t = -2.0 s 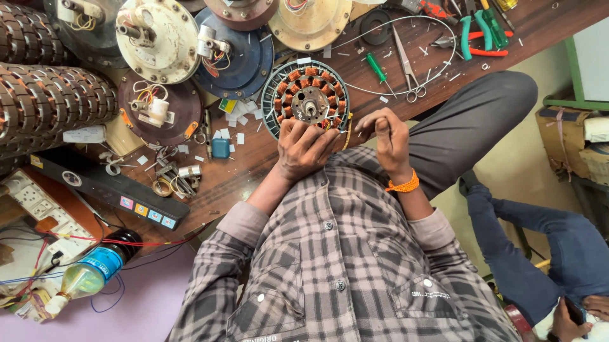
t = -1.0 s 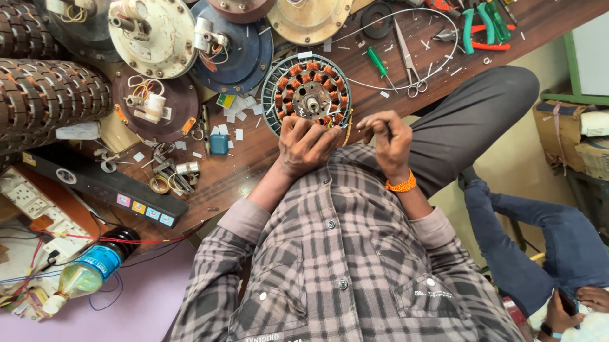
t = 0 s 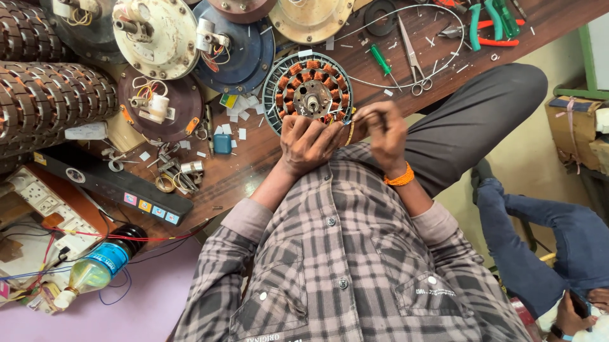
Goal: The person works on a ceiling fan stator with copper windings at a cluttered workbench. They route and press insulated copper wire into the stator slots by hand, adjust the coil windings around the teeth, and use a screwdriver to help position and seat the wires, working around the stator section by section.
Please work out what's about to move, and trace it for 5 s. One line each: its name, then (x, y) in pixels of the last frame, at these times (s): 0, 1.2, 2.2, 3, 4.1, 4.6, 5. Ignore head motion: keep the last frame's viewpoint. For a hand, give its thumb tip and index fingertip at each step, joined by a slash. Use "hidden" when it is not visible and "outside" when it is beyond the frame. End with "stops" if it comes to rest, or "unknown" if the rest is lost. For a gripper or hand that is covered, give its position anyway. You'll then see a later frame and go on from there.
small yellow-handled blade with a cord: (353, 114) (353, 111) (371, 88) (350, 92) (438, 72) (371, 107) (351, 105)
left hand: (340, 128)/(338, 122) (339, 123)/(333, 125) (338, 104)/(328, 108) (334, 93)/(327, 94) (339, 87)/(331, 92) (338, 102)/(329, 105) (336, 103)/(327, 106)
right hand: (370, 112)/(366, 111) (371, 100)/(367, 98) (364, 87)/(364, 78) (349, 85)/(345, 86) (453, 56)/(442, 60) (372, 101)/(366, 101) (354, 108)/(351, 108)

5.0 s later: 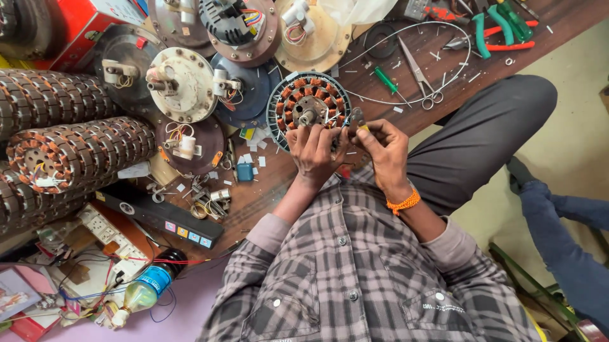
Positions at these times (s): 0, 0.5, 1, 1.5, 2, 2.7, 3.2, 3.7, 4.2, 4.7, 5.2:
right hand: (364, 130)/(362, 130) (363, 126)/(359, 129) (361, 128)/(359, 129) (360, 129)/(358, 130) (361, 129)/(357, 131) (359, 130)/(357, 132) (359, 130)/(357, 134) (358, 130)/(356, 132) (351, 130)/(351, 134) stops

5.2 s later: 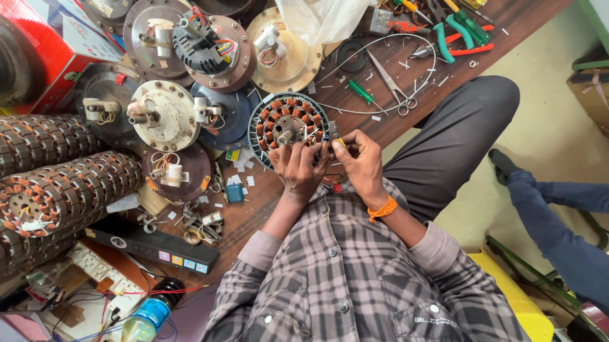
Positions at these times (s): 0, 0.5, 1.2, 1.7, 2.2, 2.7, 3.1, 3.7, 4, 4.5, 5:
small yellow-handled blade with a cord: (338, 142) (342, 140) (341, 139) (340, 139) (340, 139) (360, 125) (346, 128) (355, 125) (357, 128) (360, 140) (360, 140)
left hand: (326, 143)/(317, 148) (327, 143)/(319, 148) (328, 143)/(319, 148) (329, 143)/(319, 149) (329, 144)/(319, 151) (329, 144)/(320, 148) (329, 144)/(321, 143) (285, 174)/(283, 175) (289, 168)/(288, 169) stops
right hand: (335, 143)/(337, 147) (339, 142)/(340, 147) (338, 142)/(340, 148) (338, 142)/(340, 147) (339, 143)/(340, 150) (354, 121)/(351, 125) (347, 113)/(345, 112) (351, 123)/(353, 113) (354, 128)/(358, 120) (351, 133)/(349, 122) (344, 120)/(344, 121)

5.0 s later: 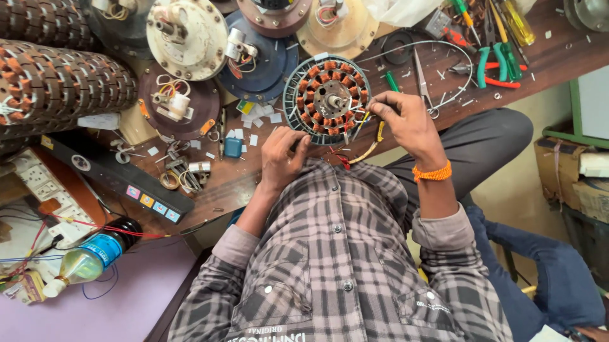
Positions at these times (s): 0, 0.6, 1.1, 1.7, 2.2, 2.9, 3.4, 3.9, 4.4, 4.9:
bunch of red, yellow and blue lead wires: (356, 123) (357, 126) (357, 126) (357, 126) (357, 126) (357, 126) (357, 126) (357, 140) (352, 144) (351, 142)
left hand: (307, 137)/(305, 137) (314, 136)/(312, 135) (313, 133)/(311, 133) (331, 144)/(328, 143) (328, 144)/(325, 143) (333, 147)/(330, 146) (322, 159)/(321, 146) (353, 160)/(354, 152) (348, 153)/(343, 157) (338, 146)/(337, 136)
right hand: (374, 107)/(371, 108) (377, 110)/(373, 102) (362, 96)/(365, 86) (390, 121)/(388, 117) (375, 119)/(377, 111) (384, 115)/(382, 113) (358, 140)/(354, 138) (347, 172)/(345, 166) (350, 177)/(351, 174) (338, 193)/(328, 186)

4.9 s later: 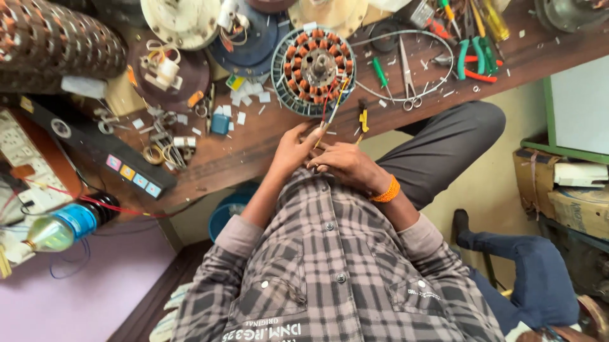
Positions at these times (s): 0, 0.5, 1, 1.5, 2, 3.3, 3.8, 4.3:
bunch of red, yellow and blue lead wires: (330, 107) (318, 104) (302, 102) (295, 96) (288, 97) (316, 114) (311, 111) (295, 109)
left hand: (321, 126)/(320, 119) (298, 123)/(294, 108) (275, 77)/(276, 74) (264, 76)/(265, 59) (256, 82)/(268, 72) (294, 117)/(296, 111) (285, 110)/(284, 108) (275, 101)/(273, 100)
right hand: (318, 172)/(309, 164) (365, 91)/(351, 85) (339, 80)/(335, 75) (337, 74)/(326, 71) (372, 107)/(369, 110) (356, 95)/(355, 84) (337, 101)/(338, 95) (321, 122)/(318, 109)

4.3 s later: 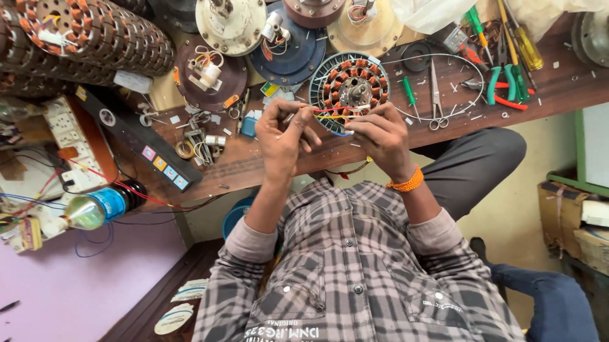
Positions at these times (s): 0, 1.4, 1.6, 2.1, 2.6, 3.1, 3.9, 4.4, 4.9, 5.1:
fan stator with copper windings in a blue-grey housing: (350, 91) (350, 91) (350, 91) (350, 91) (350, 91) (350, 91) (349, 84) (349, 82) (353, 74) (352, 79)
bunch of red, yellow and blue lead wires: (333, 118) (330, 99) (330, 100) (330, 91) (329, 86) (326, 84) (327, 85) (325, 83) (323, 87) (332, 90)
left hand: (308, 111)/(306, 109) (311, 147)/(313, 138) (351, 139)/(351, 121) (362, 136)/(353, 106) (360, 117)/(351, 99) (350, 110)/(347, 105) (351, 100)/(351, 95) (356, 101)/(359, 92) (355, 99)/(357, 94) (358, 104)/(359, 100)
right hand: (349, 134)/(348, 122) (356, 130)/(360, 121) (361, 128)/(361, 120) (361, 121)/(358, 111) (355, 117)/(349, 105) (349, 111)/(347, 102) (352, 104)/(353, 96) (350, 100)/(351, 95) (356, 105)/(359, 89) (357, 109)/(363, 103)

